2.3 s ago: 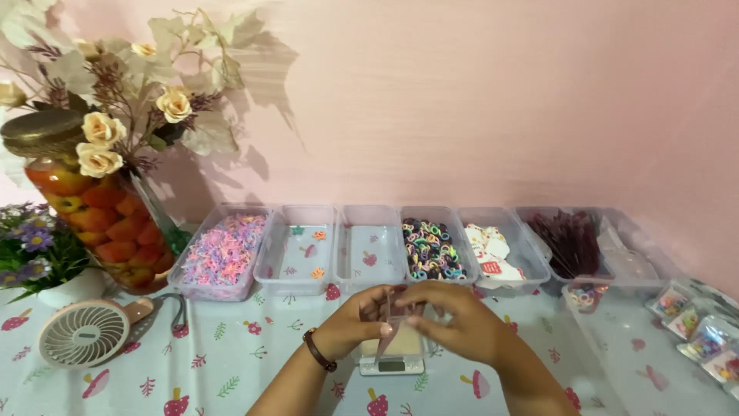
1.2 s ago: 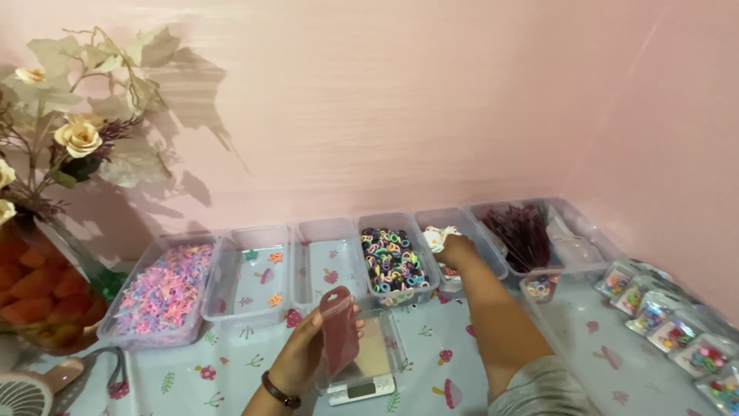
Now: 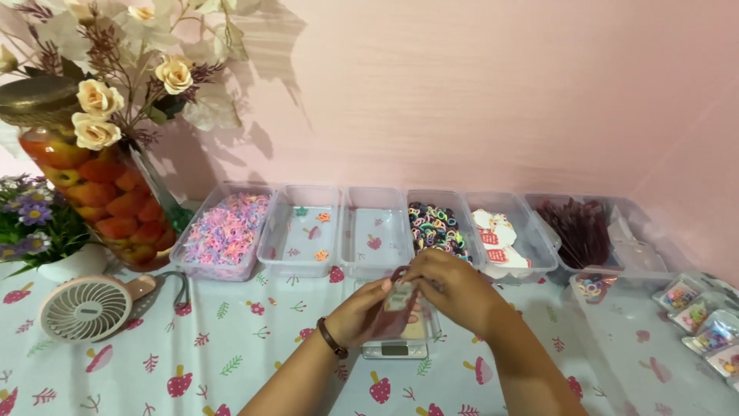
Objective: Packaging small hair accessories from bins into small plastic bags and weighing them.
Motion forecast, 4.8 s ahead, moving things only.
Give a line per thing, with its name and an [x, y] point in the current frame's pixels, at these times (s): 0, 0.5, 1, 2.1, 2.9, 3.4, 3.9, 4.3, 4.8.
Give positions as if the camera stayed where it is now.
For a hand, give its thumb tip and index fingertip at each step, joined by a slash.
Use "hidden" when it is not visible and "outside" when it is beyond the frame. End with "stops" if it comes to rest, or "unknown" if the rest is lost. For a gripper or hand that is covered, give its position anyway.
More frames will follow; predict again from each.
pink holographic zip pouch: [396, 300] [378, 289] [375, 286] [371, 284] [388, 296] [389, 304] [391, 304] [376, 287] [376, 284]
thank-you card: [398, 298] [378, 298] [374, 294] [371, 293] [383, 306] [384, 316] [386, 314] [376, 297] [376, 296]
first bunch of small hair ties: hidden hidden hidden [437, 240] [397, 277] [404, 291] [391, 310] [375, 304] [377, 303]
left hand: [391, 280]/[417, 289] [360, 260]/[396, 268] [355, 261]/[397, 265] [350, 259]/[392, 264] [388, 279]/[405, 283] [393, 288]/[415, 287] [392, 287]/[415, 285] [357, 264]/[392, 261] [356, 261]/[392, 259]
right hand: [418, 280]/[403, 282] [460, 237]/[444, 228] [431, 264]/[425, 243] [435, 242]/[435, 249] [397, 279]/[394, 280] [425, 289]/[396, 298] [422, 297]/[395, 295] [450, 242]/[432, 249] [444, 237]/[451, 244]

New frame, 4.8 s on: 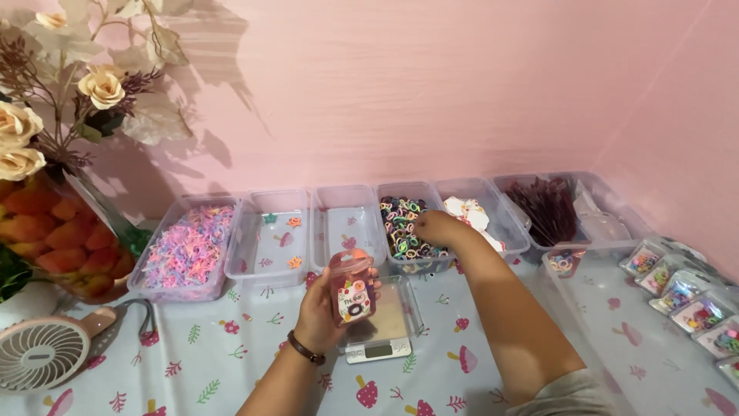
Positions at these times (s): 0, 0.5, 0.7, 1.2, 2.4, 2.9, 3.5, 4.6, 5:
pink holographic zip pouch: [352, 288] [351, 287] [349, 288] [350, 288] [356, 289] [364, 303] [370, 302] stops
thank-you card: [353, 299] [352, 298] [352, 299] [352, 299] [356, 301] [358, 317] [367, 316] stops
first bunch of small hair ties: [354, 306] [354, 306] [353, 307] [354, 306] [357, 310] [361, 314] [366, 321] stops
second bunch of small hair ties: hidden hidden [413, 229] hidden [408, 233] [373, 288] [375, 296] [371, 303] [367, 311]
left hand: [328, 267]/[366, 260] [327, 268]/[365, 260] [327, 267]/[365, 259] [326, 266]/[365, 258] [333, 268]/[373, 265] [366, 288]/[386, 285] [367, 286]/[392, 278] [356, 280]/[389, 278] [365, 282]/[397, 284]
right hand: [418, 229]/[425, 236] [413, 242]/[406, 241] [424, 229]/[411, 238] [417, 245]/[406, 250] [408, 235]/[405, 232] [376, 284]/[372, 285] [389, 289]/[371, 296] [395, 282]/[366, 248] [390, 291]/[361, 268]

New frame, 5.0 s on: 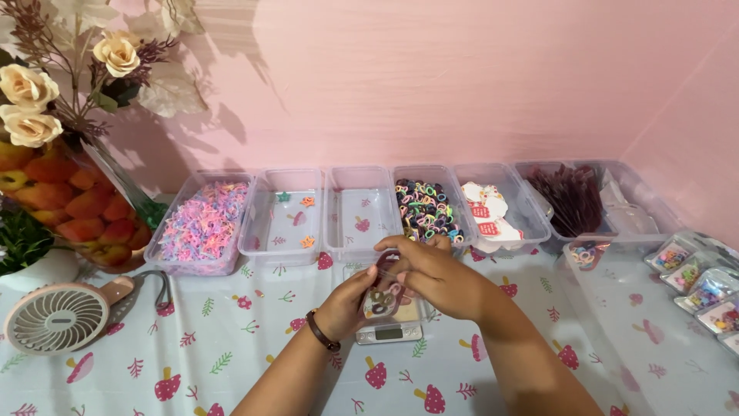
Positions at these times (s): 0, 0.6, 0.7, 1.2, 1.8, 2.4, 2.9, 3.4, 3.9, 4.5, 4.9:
pink holographic zip pouch: [383, 285] [371, 274] [371, 274] [369, 274] [368, 273] [368, 272] [367, 273] [368, 274] [374, 276] [383, 287] [380, 276]
thank-you card: [380, 300] [371, 288] [371, 288] [369, 288] [369, 286] [369, 286] [367, 286] [369, 287] [372, 290] stops
first bunch of small hair ties: [378, 307] [371, 297] [370, 296] [369, 295] [369, 293] [369, 294] [367, 294] [367, 295] [372, 297] hidden hidden
second bunch of small hair ties: [379, 295] [369, 282] [368, 282] [367, 282] [367, 281] [367, 280] [365, 280] [366, 281] [371, 284] [373, 287] [374, 289]
third bunch of small hair ties: hidden hidden hidden hidden hidden [433, 212] [430, 209] [427, 205] [419, 206] [392, 284] [380, 273]
left hand: [377, 266]/[410, 269] [348, 253]/[390, 250] [347, 253]/[388, 249] [346, 251]/[380, 248] [346, 249]/[367, 246] [345, 250]/[379, 246] [343, 250]/[383, 251] [345, 250]/[378, 246] [358, 253]/[394, 253] [388, 275]/[407, 275] [371, 258]/[399, 263]
right hand: [404, 276]/[375, 251] [447, 219]/[433, 211] [455, 215]/[439, 208] [444, 219]/[432, 215] [431, 208]/[420, 208] [434, 214]/[428, 218] [434, 216]/[428, 226] [432, 213]/[428, 217] [423, 211]/[423, 206] [418, 287]/[398, 295] [411, 267]/[381, 263]

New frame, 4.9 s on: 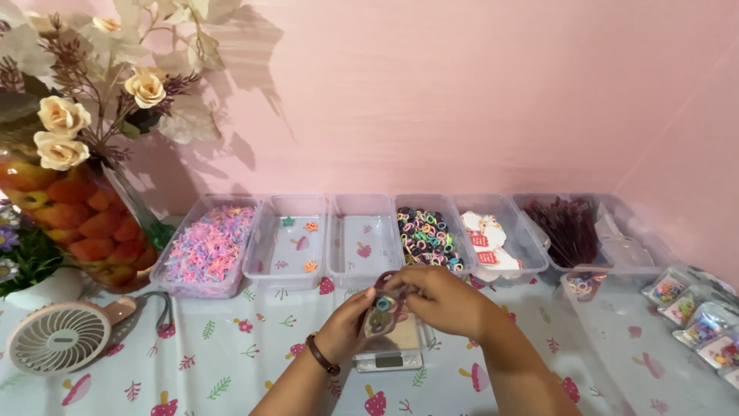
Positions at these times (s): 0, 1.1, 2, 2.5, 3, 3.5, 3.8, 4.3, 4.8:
pink holographic zip pouch: [383, 306] [380, 306] [367, 293] [365, 292] [366, 294] [367, 294] [369, 297] stops
thank-you card: [379, 321] [377, 320] [365, 306] [365, 306] [365, 308] [366, 308] [368, 310] stops
second bunch of small hair ties: [378, 319] [375, 318] [361, 306] [361, 305] [362, 307] [363, 307] stops
third bunch of small hair ties: [383, 303] [385, 303] [369, 290] [369, 289] [368, 290] [369, 291] stops
left hand: [374, 288]/[402, 293] [371, 287]/[398, 289] [346, 277]/[379, 273] [346, 276]/[380, 272] [346, 277]/[380, 272] [346, 275]/[378, 265] [349, 276]/[380, 268] [353, 277]/[386, 273] [353, 278]/[385, 273]
right hand: [415, 297]/[385, 293] [405, 284]/[384, 285] [432, 247]/[426, 244] [440, 241]/[430, 243] [443, 248]/[428, 255] [450, 244]/[440, 252] [437, 244]/[428, 242] [439, 252]/[437, 248] [437, 252]/[431, 252]

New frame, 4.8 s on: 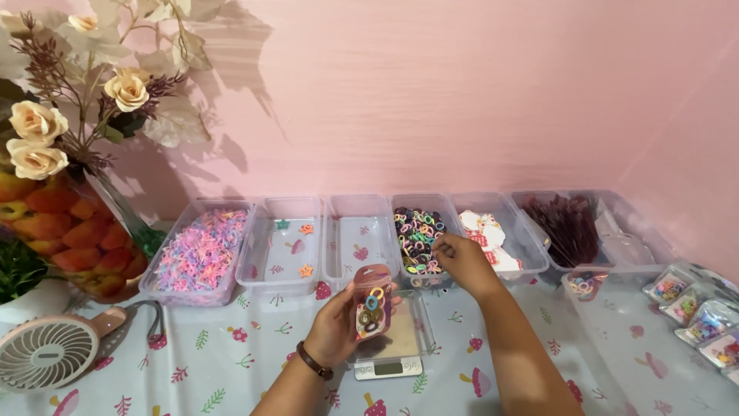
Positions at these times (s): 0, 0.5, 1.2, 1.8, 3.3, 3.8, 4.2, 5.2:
pink holographic zip pouch: [372, 303] [372, 302] [379, 311] [384, 318] [387, 314] [389, 306] stops
second bunch of small hair ties: [367, 315] [368, 317] [372, 326] hidden [376, 329] [382, 322] hidden hidden
third bunch of small hair ties: [374, 298] [374, 297] [383, 311] [384, 318] [385, 315] [387, 310] [391, 303] [383, 305]
fourth bunch of small hair ties: [441, 251] [427, 246] [389, 286] hidden hidden hidden hidden hidden
left hand: [352, 284]/[385, 277] [351, 283]/[385, 279] [374, 295]/[394, 279] [382, 305]/[403, 286] [373, 299]/[402, 282] [375, 293]/[395, 287] [381, 292]/[380, 289] [376, 288]/[374, 291]
right hand: [437, 255]/[431, 255] [434, 257]/[426, 260] [398, 287]/[389, 284] [415, 310]/[383, 314] [411, 296]/[405, 285] [398, 301]/[397, 300] [398, 288]/[399, 284] [391, 296]/[390, 291]

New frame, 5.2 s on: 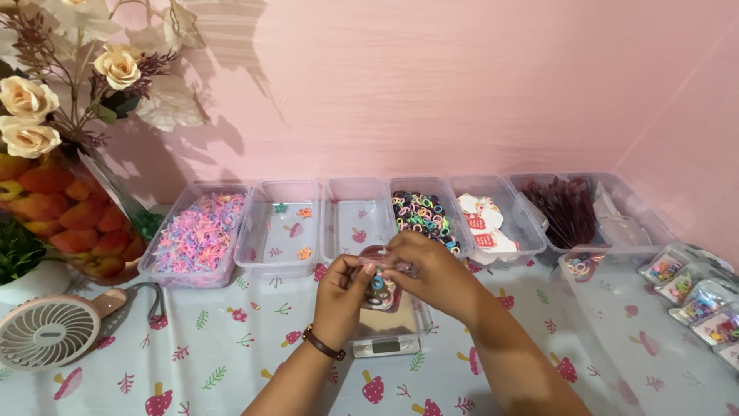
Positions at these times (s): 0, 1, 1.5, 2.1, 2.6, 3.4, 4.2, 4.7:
pink holographic zip pouch: [380, 281] [378, 275] [504, 222] [596, 278] [585, 267] stops
third bunch of small hair ties: [378, 284] [376, 275] [505, 220] [595, 284] [582, 268] stops
second pink holographic zip pouch: hidden hidden hidden hidden hidden [616, 223] [585, 169] [435, 221]
left hand: [370, 267]/[369, 270] [389, 278]/[383, 261] [353, 262]/[361, 250] [358, 267]/[364, 259] [356, 268]/[363, 259] [355, 268]/[362, 260] [355, 269]/[364, 260] [361, 267]/[372, 249]
right hand: [385, 274]/[384, 269] [388, 258]/[389, 262] [531, 217]/[521, 206] [620, 287]/[614, 279] [581, 279]/[613, 245] [637, 249]/[631, 229] [616, 178]/[620, 165] [449, 234]/[453, 224]

